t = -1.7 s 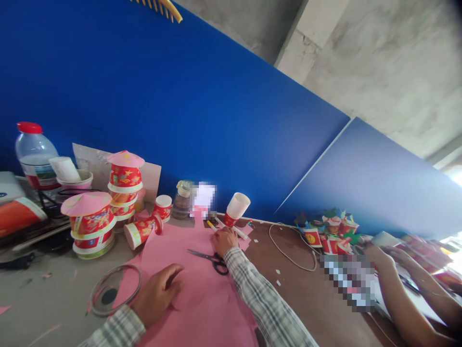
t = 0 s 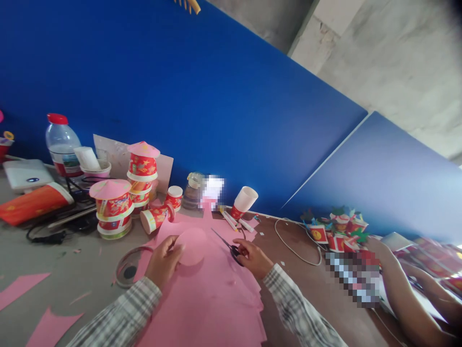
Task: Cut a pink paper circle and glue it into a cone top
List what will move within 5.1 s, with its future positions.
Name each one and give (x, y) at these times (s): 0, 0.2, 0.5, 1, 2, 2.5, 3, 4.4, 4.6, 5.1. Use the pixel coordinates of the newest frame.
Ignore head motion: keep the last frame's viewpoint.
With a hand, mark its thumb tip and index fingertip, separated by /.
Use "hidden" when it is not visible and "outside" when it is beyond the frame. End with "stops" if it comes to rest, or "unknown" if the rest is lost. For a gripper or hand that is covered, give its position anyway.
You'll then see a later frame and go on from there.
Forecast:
pink paper circle: (191, 246) (190, 245) (185, 237) (194, 253) (184, 243) (185, 240) stops
black-handled scissors: (231, 248) (242, 259) (222, 263) (216, 240) (205, 275) (199, 279) stops
left hand: (185, 246)/(187, 240) (184, 245)/(185, 240) (181, 242)/(180, 243) (195, 254)/(192, 253) (177, 238)/(173, 245) (180, 240)/(176, 248) stops
right hand: (237, 258)/(231, 243) (241, 275)/(234, 252) (222, 280)/(214, 260) (205, 247)/(212, 236) (200, 290)/(197, 282) (196, 295)/(191, 285) (193, 294)/(190, 284) stops

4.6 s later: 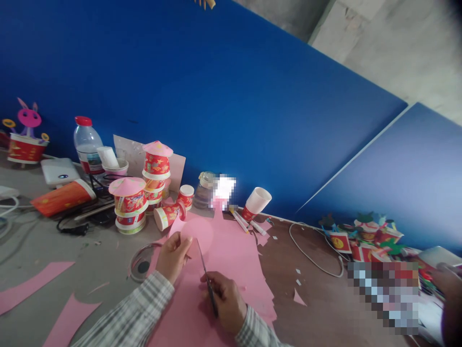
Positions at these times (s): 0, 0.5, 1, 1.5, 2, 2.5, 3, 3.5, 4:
pink paper circle: (196, 235) (196, 236) (197, 236) (197, 236) (197, 237) (197, 237) (197, 237) (191, 234) (204, 247)
black-handled scissors: (207, 279) (209, 280) (208, 279) (208, 279) (207, 276) (208, 278) (208, 279) (221, 272) (224, 261)
left hand: (193, 237)/(186, 246) (194, 237)/(188, 245) (194, 237)/(187, 245) (194, 238)/(187, 246) (194, 237)/(186, 247) (194, 238)/(186, 247) (195, 237)/(186, 246) (186, 234)/(183, 240) (198, 243)/(193, 253)
right hand: (200, 293)/(201, 281) (200, 295)/(200, 283) (201, 296)/(201, 282) (201, 296)/(202, 283) (200, 294)/(202, 282) (200, 295)/(202, 282) (200, 295)/(200, 282) (218, 285)/(218, 271) (223, 279)/(228, 252)

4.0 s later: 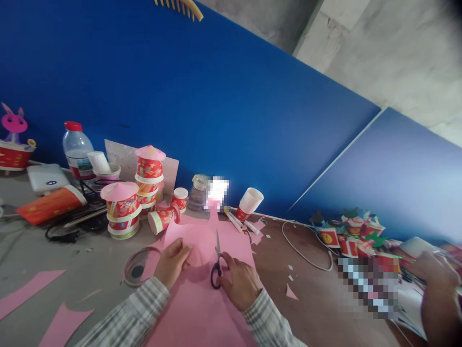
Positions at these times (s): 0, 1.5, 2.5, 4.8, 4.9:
pink paper circle: (198, 248) (201, 250) hidden (225, 302) (223, 287)
white glue stick: (252, 227) (250, 228) (221, 234) (224, 242) (229, 239)
right hand: (218, 278)/(222, 252) (252, 231)/(253, 227) (229, 226)/(225, 229) (225, 233)/(218, 244) (234, 229)/(223, 238)

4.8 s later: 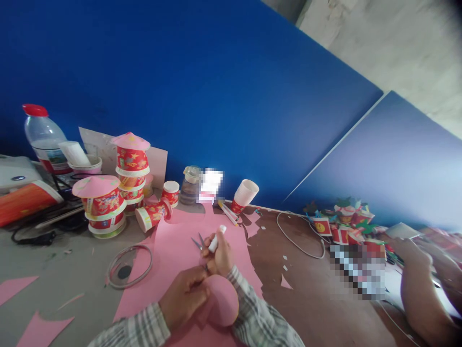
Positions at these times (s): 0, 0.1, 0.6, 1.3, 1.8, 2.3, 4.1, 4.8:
pink paper circle: (219, 301) (216, 285) (188, 245) (192, 257) (192, 257) (192, 257) hidden hidden
white glue stick: (217, 239) (222, 236) (223, 231) (211, 240) (205, 247) (219, 235) (188, 247) (188, 246)
left hand: (211, 285)/(206, 288) (206, 271)/(202, 279) (182, 243)/(175, 255) (202, 261)/(199, 245) (196, 259)/(195, 256) (198, 263)/(193, 253) (187, 246)/(184, 239) (184, 243)/(184, 240)
right hand: (219, 228)/(211, 240) (228, 224)/(217, 233) (226, 227)/(218, 228) (210, 239)/(207, 238) (205, 244)/(202, 246) (221, 229)/(215, 239) (202, 242)/(195, 265) (201, 246)/(195, 266)

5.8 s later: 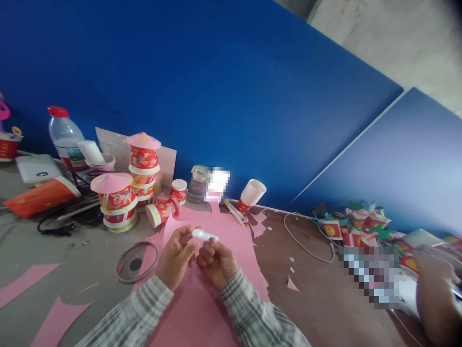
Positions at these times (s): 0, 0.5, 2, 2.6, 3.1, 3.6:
pink paper circle: hidden (194, 247) (209, 240) (203, 239) stops
white glue stick: (204, 236) (227, 228) (224, 232) stops
left hand: (196, 240)/(192, 229) (204, 279)/(202, 242) (198, 243)/(191, 222) (196, 239)/(193, 238) (201, 247)/(198, 243) unknown
right hand: (216, 239)/(215, 244) (233, 226)/(232, 229) (214, 242)/(220, 225) (214, 242)/(217, 224) stops

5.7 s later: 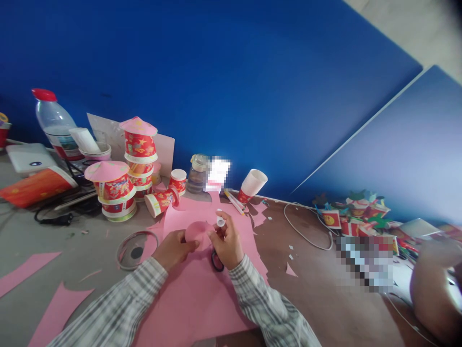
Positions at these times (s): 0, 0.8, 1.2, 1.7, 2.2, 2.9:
white glue stick: (220, 222) (212, 228) (212, 227) (212, 227) (210, 227) (233, 220)
left hand: (201, 243)/(192, 246) (198, 233)/(197, 238) (196, 235)/(193, 241) (197, 236)/(193, 242) (196, 235)/(196, 239) (190, 231)/(185, 240)
right hand: (209, 232)/(215, 213) (203, 241)/(205, 222) (201, 242)/(204, 222) (202, 240)/(205, 222) (203, 241)/(205, 221) (242, 222)/(236, 211)

